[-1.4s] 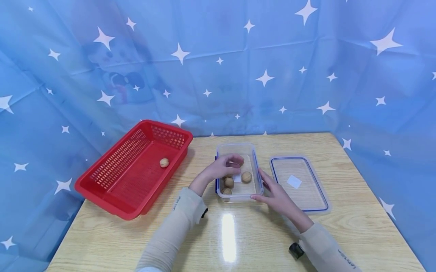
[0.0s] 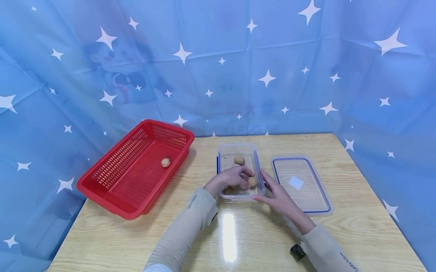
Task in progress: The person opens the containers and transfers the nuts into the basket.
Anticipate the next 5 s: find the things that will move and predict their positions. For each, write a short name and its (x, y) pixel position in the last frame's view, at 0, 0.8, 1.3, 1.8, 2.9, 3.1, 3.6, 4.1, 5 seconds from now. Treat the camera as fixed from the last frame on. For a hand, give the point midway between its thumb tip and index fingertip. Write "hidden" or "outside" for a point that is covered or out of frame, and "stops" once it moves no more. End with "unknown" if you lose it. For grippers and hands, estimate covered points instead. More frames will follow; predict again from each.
light brown walnut: (252, 181) (254, 185) (254, 186) (254, 183) (247, 170) (245, 166) (236, 153) (223, 140) (188, 128)
left hand: (258, 181) (258, 185) (259, 186) (259, 183) (253, 169) (251, 164) (241, 152) (227, 139) (192, 127)

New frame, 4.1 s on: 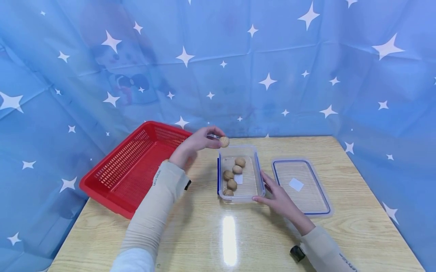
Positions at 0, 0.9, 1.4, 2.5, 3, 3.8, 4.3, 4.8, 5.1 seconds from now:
light brown walnut: (224, 141) (189, 129) (173, 133) (161, 154) (160, 158) (159, 163) stops
left hand: (228, 140) (193, 128) (177, 131) (165, 153) (165, 157) (165, 162) (164, 160) (161, 152) (162, 143)

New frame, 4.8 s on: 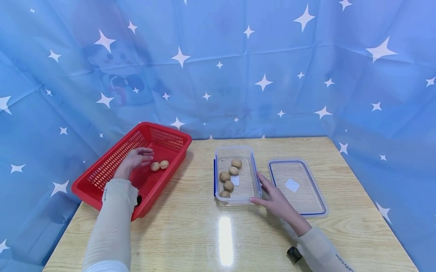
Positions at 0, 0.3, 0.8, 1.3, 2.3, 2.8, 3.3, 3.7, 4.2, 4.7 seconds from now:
left hand: (157, 153) (157, 144) (164, 130) (181, 120) (223, 133) (236, 146) (245, 154) (248, 158) (248, 161) (249, 166)

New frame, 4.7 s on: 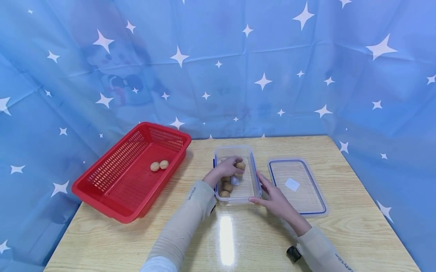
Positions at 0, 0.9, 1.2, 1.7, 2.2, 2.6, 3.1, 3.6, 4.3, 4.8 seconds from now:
light brown walnut: (240, 165) (246, 175) (247, 174) (246, 169) (245, 162) (243, 156) (237, 150) (226, 141) (205, 127) (187, 125)
left hand: (249, 165) (252, 173) (252, 172) (252, 168) (250, 160) (248, 155) (241, 149) (230, 140) (209, 127) (190, 124)

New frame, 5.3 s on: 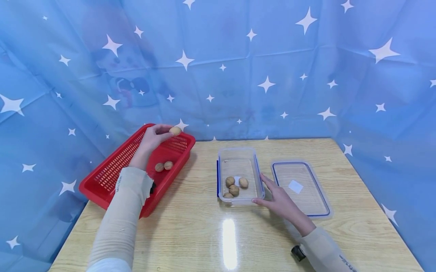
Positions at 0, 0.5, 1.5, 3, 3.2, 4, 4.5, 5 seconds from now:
light brown walnut: (175, 131) (166, 139) (161, 152) (164, 160) stops
left hand: (178, 130) (169, 139) (166, 152) (167, 144) (170, 140) (187, 124) (199, 126) (209, 131)

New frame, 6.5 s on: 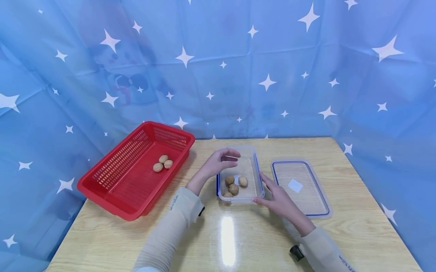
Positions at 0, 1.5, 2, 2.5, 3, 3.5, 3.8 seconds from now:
light brown walnut: (243, 181) (254, 189) (254, 191) (254, 191) (254, 184) (249, 173) (245, 165)
left hand: (244, 159) (261, 187) (260, 191) (261, 190) (261, 182) (257, 170) (253, 163)

